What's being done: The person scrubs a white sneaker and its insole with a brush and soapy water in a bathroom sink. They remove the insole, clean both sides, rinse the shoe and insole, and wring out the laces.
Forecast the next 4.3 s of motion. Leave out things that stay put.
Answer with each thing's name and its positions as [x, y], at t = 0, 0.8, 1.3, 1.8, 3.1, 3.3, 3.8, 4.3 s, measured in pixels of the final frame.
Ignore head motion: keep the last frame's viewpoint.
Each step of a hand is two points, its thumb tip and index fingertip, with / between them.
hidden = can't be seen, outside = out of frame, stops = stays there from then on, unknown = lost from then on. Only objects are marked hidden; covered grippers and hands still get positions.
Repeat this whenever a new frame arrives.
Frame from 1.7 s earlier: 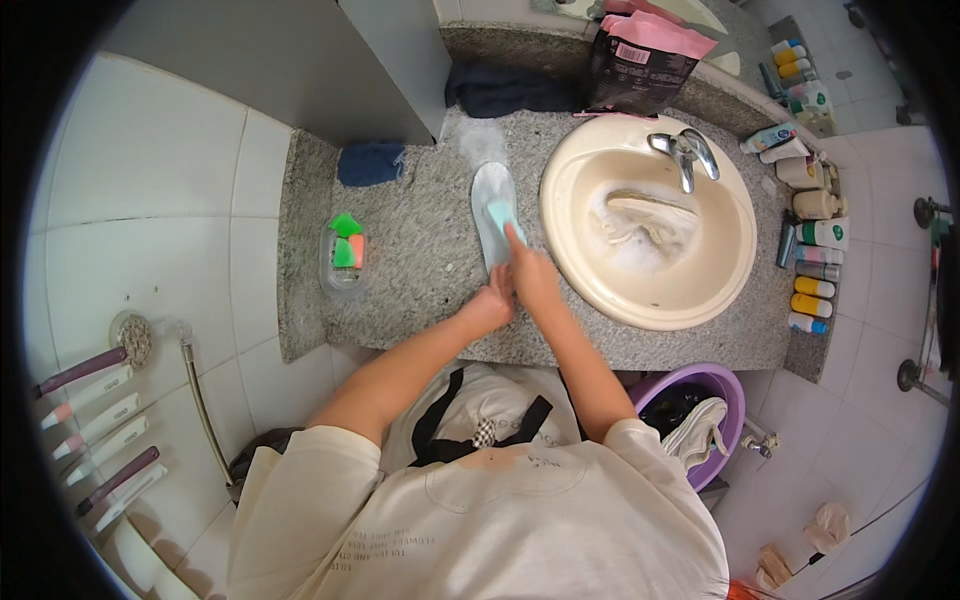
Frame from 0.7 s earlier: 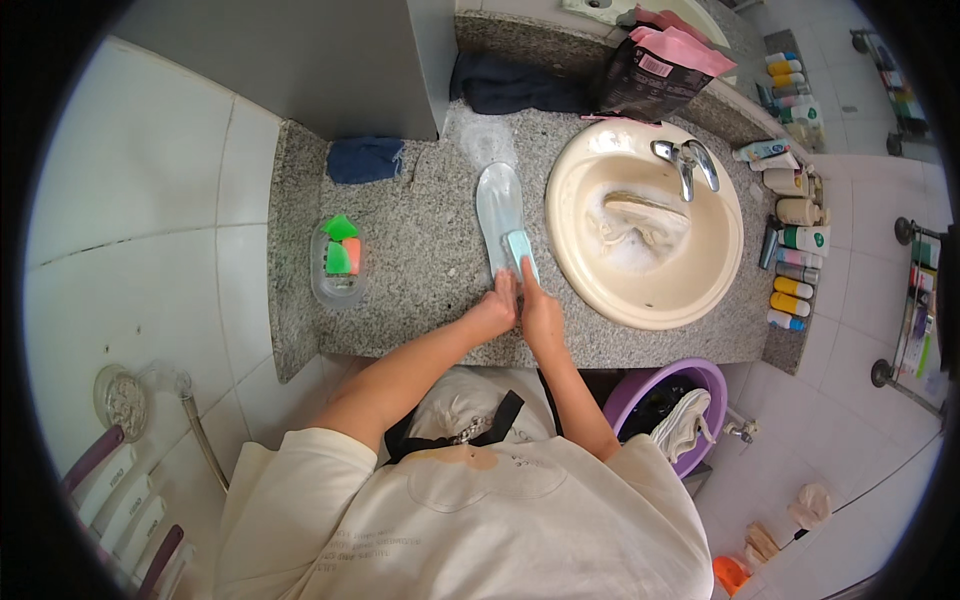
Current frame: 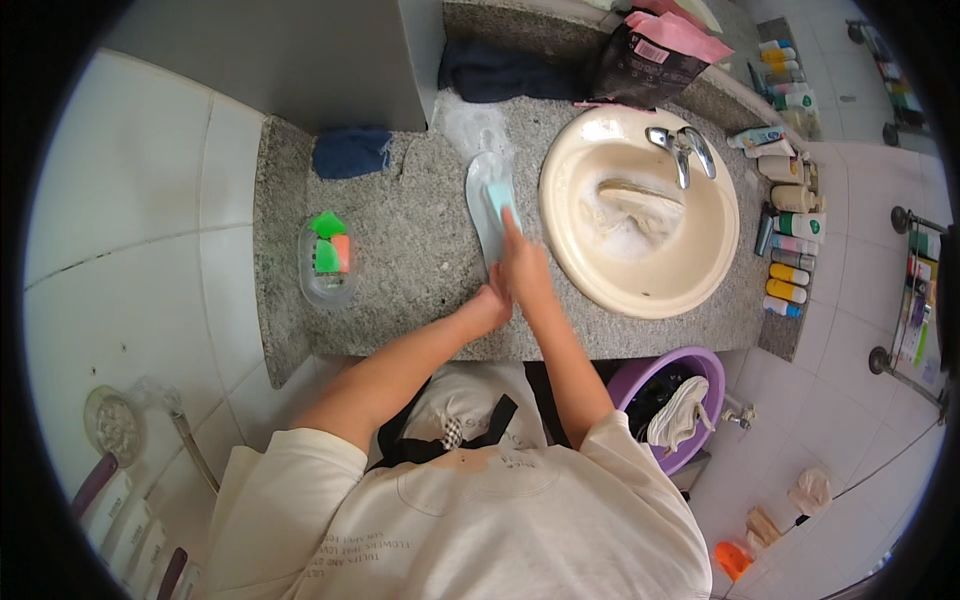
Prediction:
light blue insole: [487, 214] [489, 218] [488, 218] [495, 220] [479, 237] [478, 236] [479, 237] [471, 239]
mint green scrub brush: [507, 214] [498, 195] [502, 209] [545, 268] [444, 280] [444, 278] [468, 264] [498, 240]
left hand: [499, 295]/[508, 276] [497, 296]/[506, 277] [499, 296]/[505, 277] [488, 167]/[485, 143] [423, 272]/[419, 275] stops
right hand: [509, 247]/[510, 215] [503, 221]/[503, 191] [505, 236]/[506, 207] [521, 291]/[563, 263] [464, 306]/[452, 267] [459, 308]/[447, 274] [475, 301]/[469, 264] [481, 290]/[476, 254]

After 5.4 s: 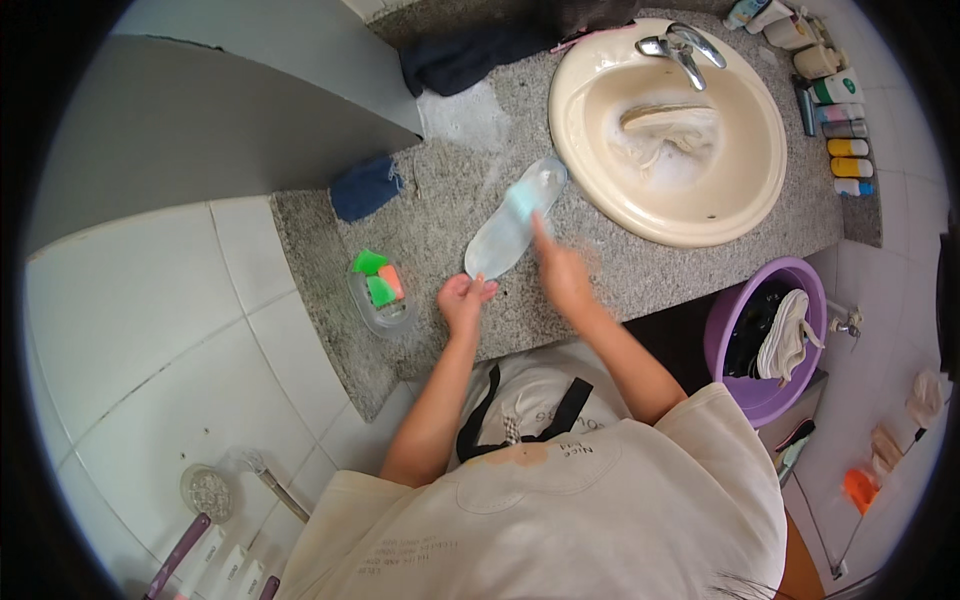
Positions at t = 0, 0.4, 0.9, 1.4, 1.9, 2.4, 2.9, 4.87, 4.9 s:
mint green scrub brush: [534, 216] [505, 275] [495, 277] [523, 232] [549, 209] [527, 218] [510, 251] [554, 200] [560, 188]
right hand: [543, 268]/[524, 233] [542, 298]/[513, 268] [522, 306]/[497, 274] [540, 285]/[515, 249] [560, 263]/[540, 221] [541, 271]/[518, 235] [541, 280]/[515, 246] [566, 234]/[555, 197] [568, 230]/[558, 193]

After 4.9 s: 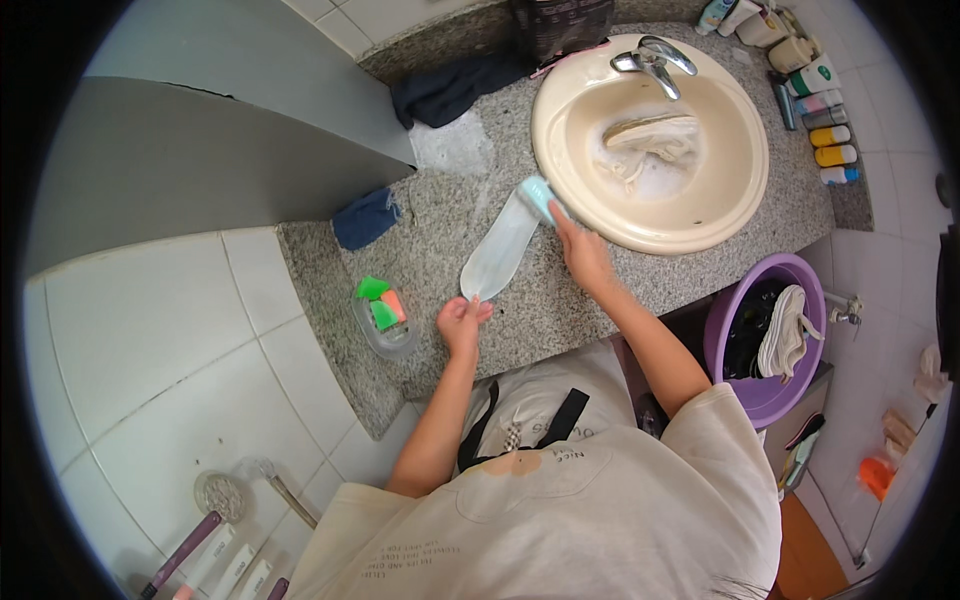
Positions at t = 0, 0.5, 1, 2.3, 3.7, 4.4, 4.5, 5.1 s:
mint green scrub brush: [550, 208] [499, 296] [511, 302] [502, 295] [510, 297] [513, 199] [494, 250] [510, 287]
right hand: [561, 248]/[549, 213] [521, 318]/[504, 289] [541, 326]/[517, 296] [528, 315]/[507, 284] [536, 312]/[513, 286] [531, 226]/[517, 193] [517, 276]/[499, 244] [539, 306]/[513, 277]

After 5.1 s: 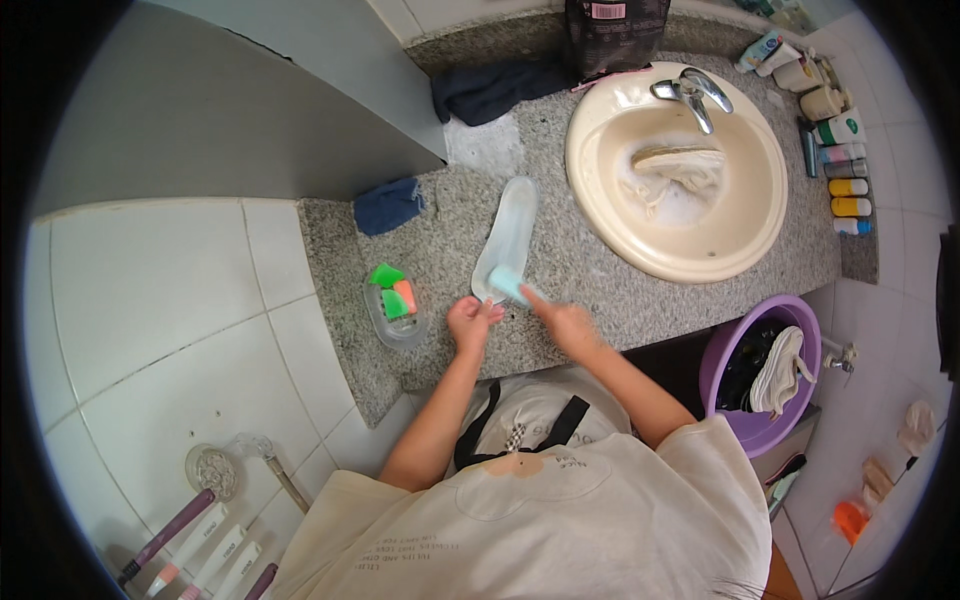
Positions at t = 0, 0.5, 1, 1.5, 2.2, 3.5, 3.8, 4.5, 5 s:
mint green scrub brush: [523, 292] [522, 275] [522, 256] [532, 223] [511, 289] [509, 285] [504, 274] [530, 244] [539, 242]
right hand: [549, 315]/[528, 283] [546, 306]/[527, 270] [546, 289]/[526, 253] [547, 254]/[535, 221] [529, 318]/[513, 281] [537, 304]/[512, 276] [535, 286]/[511, 255] [554, 277]/[532, 241] [566, 273]/[546, 237]

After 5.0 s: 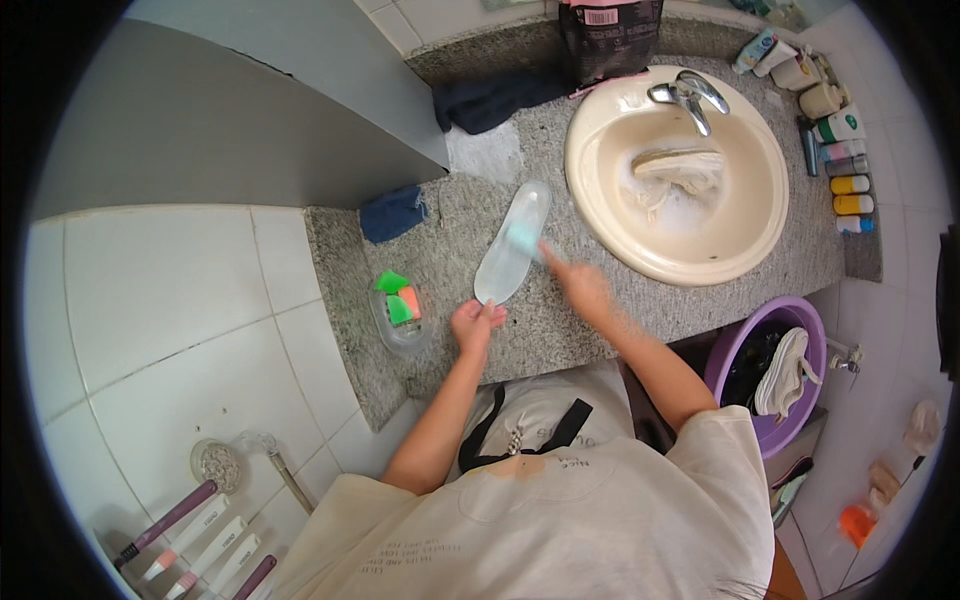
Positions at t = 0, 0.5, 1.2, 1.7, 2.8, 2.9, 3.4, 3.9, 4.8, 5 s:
mint green scrub brush: [540, 249] [543, 226] [541, 232] [558, 205] [518, 282] [553, 211] [547, 222] [508, 300] [523, 289] [536, 247]
right hand: [568, 279]/[547, 244] [558, 262]/[548, 225] [562, 266]/[545, 227] [571, 254]/[561, 215] [549, 306]/[522, 273] [571, 242]/[559, 205] [562, 265]/[548, 226] [531, 327]/[509, 296] [551, 313]/[529, 277] [554, 288]/[538, 250]

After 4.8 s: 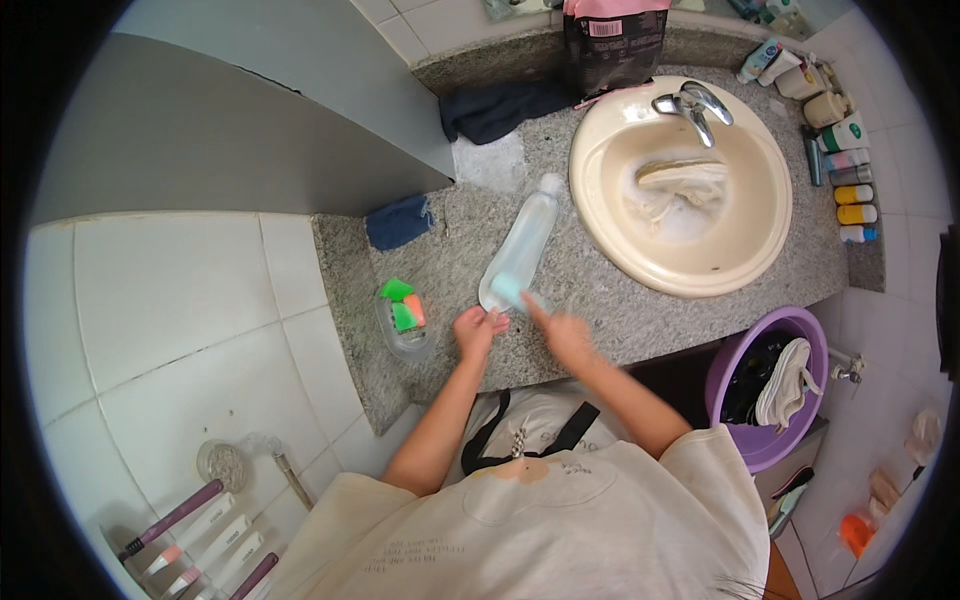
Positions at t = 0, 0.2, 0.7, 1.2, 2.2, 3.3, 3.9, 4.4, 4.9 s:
light blue insole: [521, 250] [519, 251] [520, 250] [520, 252] [519, 251] [495, 229] [550, 226] [733, 176] [764, 169]
mint green scrub brush: [525, 298] [539, 257] [514, 314] [541, 263] [511, 310] [582, 180] [589, 250] stops
left hand: [493, 310]/[494, 309] [493, 310]/[494, 310] [495, 310]/[495, 310] [494, 312]/[495, 312] [493, 309]/[494, 309] [443, 213]/[428, 218] [496, 184]/[478, 190] [685, 172]/[719, 105] [760, 228]/[769, 141]
right hand: [553, 322]/[532, 287] [556, 298]/[541, 260] [540, 344]/[518, 314] [564, 297]/[546, 261] [535, 341]/[510, 306] [577, 235]/[592, 170] [573, 290]/[635, 200] [736, 202]/[780, 143] [768, 178]/[785, 108]

